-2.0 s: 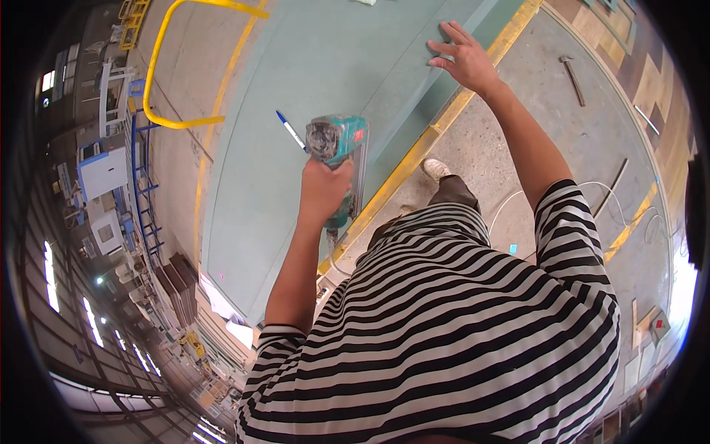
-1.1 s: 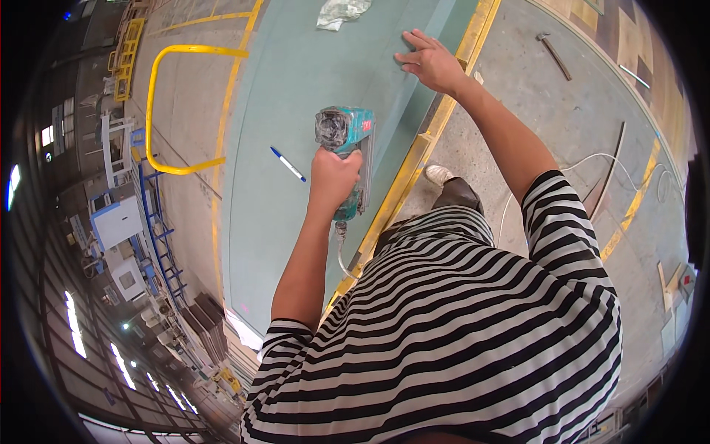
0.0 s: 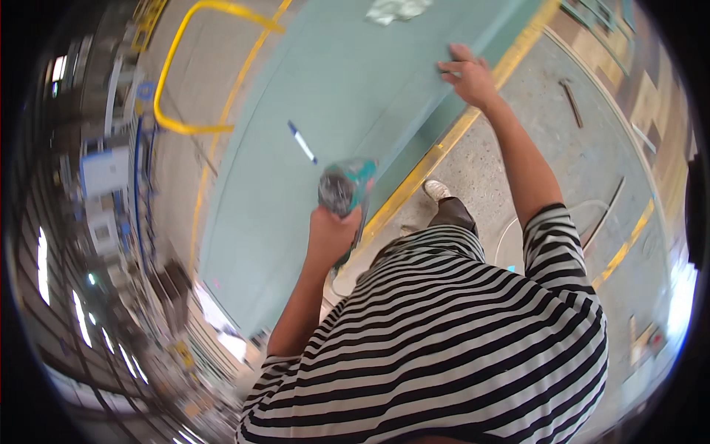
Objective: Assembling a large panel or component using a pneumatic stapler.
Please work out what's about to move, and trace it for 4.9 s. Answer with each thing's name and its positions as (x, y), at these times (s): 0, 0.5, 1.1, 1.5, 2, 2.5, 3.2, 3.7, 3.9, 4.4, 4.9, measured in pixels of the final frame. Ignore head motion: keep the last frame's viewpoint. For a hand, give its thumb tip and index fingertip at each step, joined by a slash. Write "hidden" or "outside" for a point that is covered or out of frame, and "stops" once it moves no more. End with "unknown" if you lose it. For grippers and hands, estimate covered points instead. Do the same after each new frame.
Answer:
teal pneumatic stapler: (347, 194) (341, 315) (292, 330) (271, 301) (273, 342) (275, 343) (265, 290) (263, 284) (264, 281) (272, 292) (272, 322)
left hand: (360, 205)/(352, 217) (348, 318)/(350, 322) (299, 334)/(302, 333) (277, 308)/(281, 315) (279, 342)/(282, 342) (280, 344)/(283, 342) (272, 296)/(273, 298) (271, 289)/(272, 293) (270, 289)/(271, 292) (278, 298)/(279, 301) (279, 327)/(281, 325)
right hand: (448, 76)/(442, 63) (346, 213)/(334, 201) (310, 253)/(299, 244) (307, 259)/(296, 253) (303, 265)/(291, 258) (290, 281)/(280, 275) (307, 260)/(296, 251) (306, 262)/(299, 250) (306, 262)/(299, 250) (306, 262)/(300, 250) (300, 270)/(288, 262)

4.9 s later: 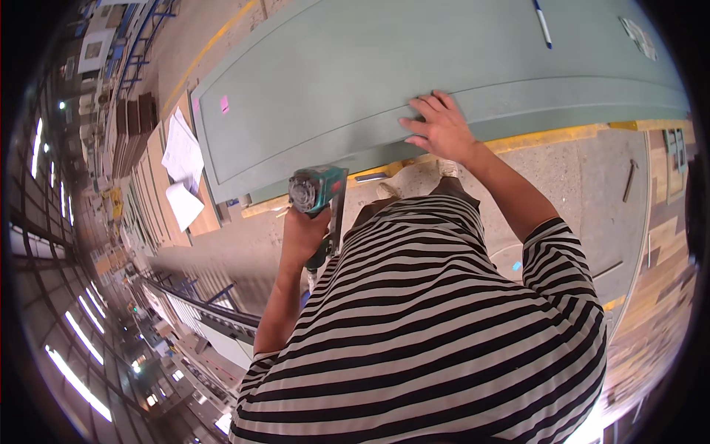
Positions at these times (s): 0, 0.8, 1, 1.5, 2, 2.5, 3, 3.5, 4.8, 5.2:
teal pneumatic stapler: (317, 198) (258, 243) (246, 247) (233, 252) (209, 216) (217, 208) (200, 205) (212, 194) (204, 203) (204, 201)
left hand: (328, 209)/(328, 208) (263, 249)/(266, 250) (252, 253)/(255, 253) (239, 254)/(243, 258) (215, 223)/(218, 230) (222, 216)/(223, 221) (207, 213)/(209, 217) (216, 203)/(217, 210) (209, 210)/(211, 215) (209, 210)/(211, 217)
right hand: (412, 140)/(405, 121) (288, 175)/(279, 164) (267, 184)/(258, 173) (257, 186)/(248, 176) stops

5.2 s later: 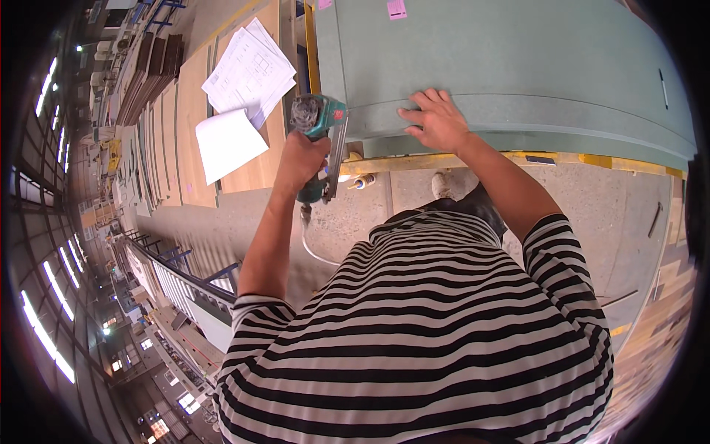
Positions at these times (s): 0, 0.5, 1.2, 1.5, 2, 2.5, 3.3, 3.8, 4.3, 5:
teal pneumatic stapler: (318, 125) (319, 145) (300, 150) (301, 148) (305, 126) (294, 124) (334, 130) (388, 111) (389, 112) (387, 157)
left hand: (325, 141)/(321, 155) (329, 159)/(325, 167) (312, 160)/(311, 168) (312, 160)/(311, 166) (317, 138)/(314, 144) (308, 138)/(306, 141) (339, 143)/(336, 157) (393, 131)/(385, 138) (393, 134)/(383, 142) (401, 172)/(399, 172)
right hand: (412, 132)/(402, 113) (412, 131)/(402, 113) (411, 129)/(402, 112) (411, 130)/(402, 113) (411, 130)/(401, 113) (411, 129)/(402, 112) (469, 126)/(464, 104) (497, 126)/(497, 106) stops

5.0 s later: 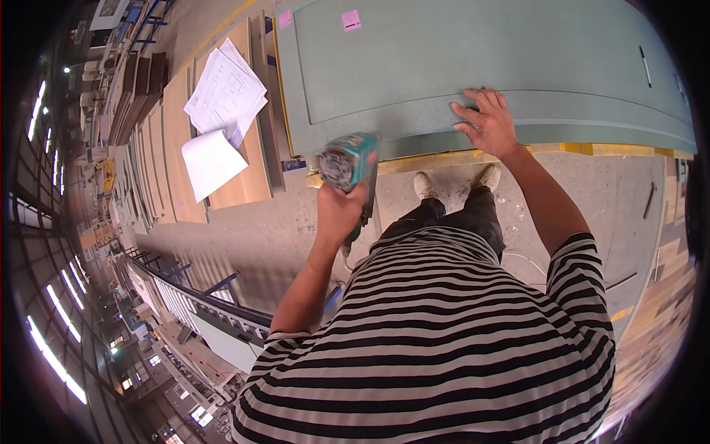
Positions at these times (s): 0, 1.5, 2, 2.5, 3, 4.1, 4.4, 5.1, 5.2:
teal pneumatic stapler: (349, 170) (390, 135) (420, 122) (434, 121) (464, 108) (517, 95) (521, 99) (496, 133) (518, 125)
left hand: (363, 183)/(362, 182) (405, 149)/(398, 163) (429, 143)/(420, 157) (448, 140)/(438, 150) (475, 131)/(465, 140) (523, 117)/(511, 124) (529, 121)/(517, 126) (510, 149)/(500, 154) (528, 140)/(518, 146)
right hand: (459, 126)/(456, 106) (508, 121)/(505, 104) (540, 121)/(540, 101) (545, 121)/(545, 100) (556, 120)/(558, 100) (580, 119)/(588, 101) stops

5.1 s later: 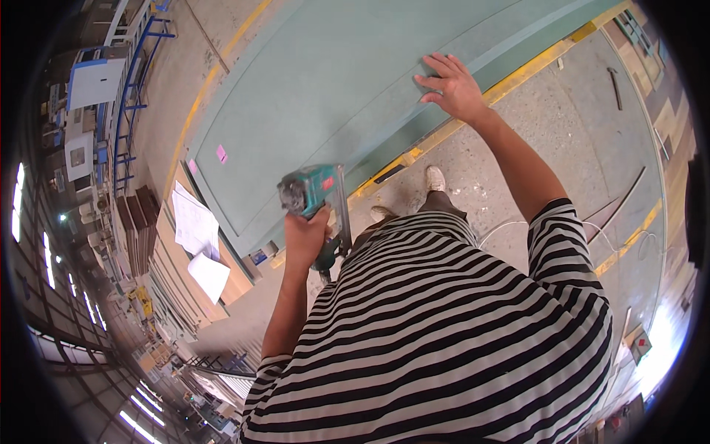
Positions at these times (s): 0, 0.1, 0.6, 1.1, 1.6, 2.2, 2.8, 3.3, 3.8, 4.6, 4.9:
teal pneumatic stapler: (312, 199) (322, 182) (339, 123) (342, 140) (302, 277) (246, 296) (221, 278) (233, 273) (241, 278) (181, 241) (172, 192)
large gray-green panel: (377, 55) (377, 55) (377, 55) (377, 55) (377, 55) (377, 55) (377, 55) (377, 55) (329, 52) (311, 92) (283, 110)
left hand: (329, 203)/(329, 208) (335, 188)/(335, 195) (354, 139)/(346, 150) (355, 155)/(347, 170) (311, 281)/(313, 286) (252, 297)/(255, 297) (225, 279)/(228, 279) (236, 274)/(236, 267) (242, 279)/(244, 275) (185, 243)/(185, 236) (176, 196)/(178, 199)
right hand: (425, 99)/(418, 77) (426, 98)/(418, 76) (420, 100)/(414, 78) (421, 99)/(415, 77) (364, 153)/(349, 129) (288, 221)/(272, 210) (212, 167)/(206, 161) (214, 174)/(207, 165) (208, 138)/(206, 125) (209, 132)/(213, 120) (208, 132)/(211, 124)

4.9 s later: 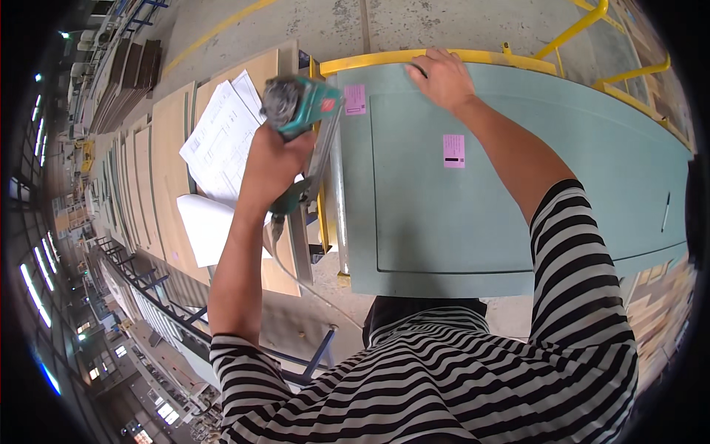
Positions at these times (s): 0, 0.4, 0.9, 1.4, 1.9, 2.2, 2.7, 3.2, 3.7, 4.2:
teal pneumatic stapler: (300, 120) (333, 94) (332, 95) (307, 76) (300, 91) (303, 131) (305, 114) (304, 127) (319, 135) (308, 145)
left hand: (308, 136)/(304, 142) (338, 111)/(329, 114) (337, 112)/(330, 118) (317, 92)/(310, 106) (308, 107)/(303, 121) (311, 148)/(308, 161) (315, 131)/(311, 144) (315, 144)/(314, 159) (329, 151)/(325, 162) (324, 160)/(319, 169)

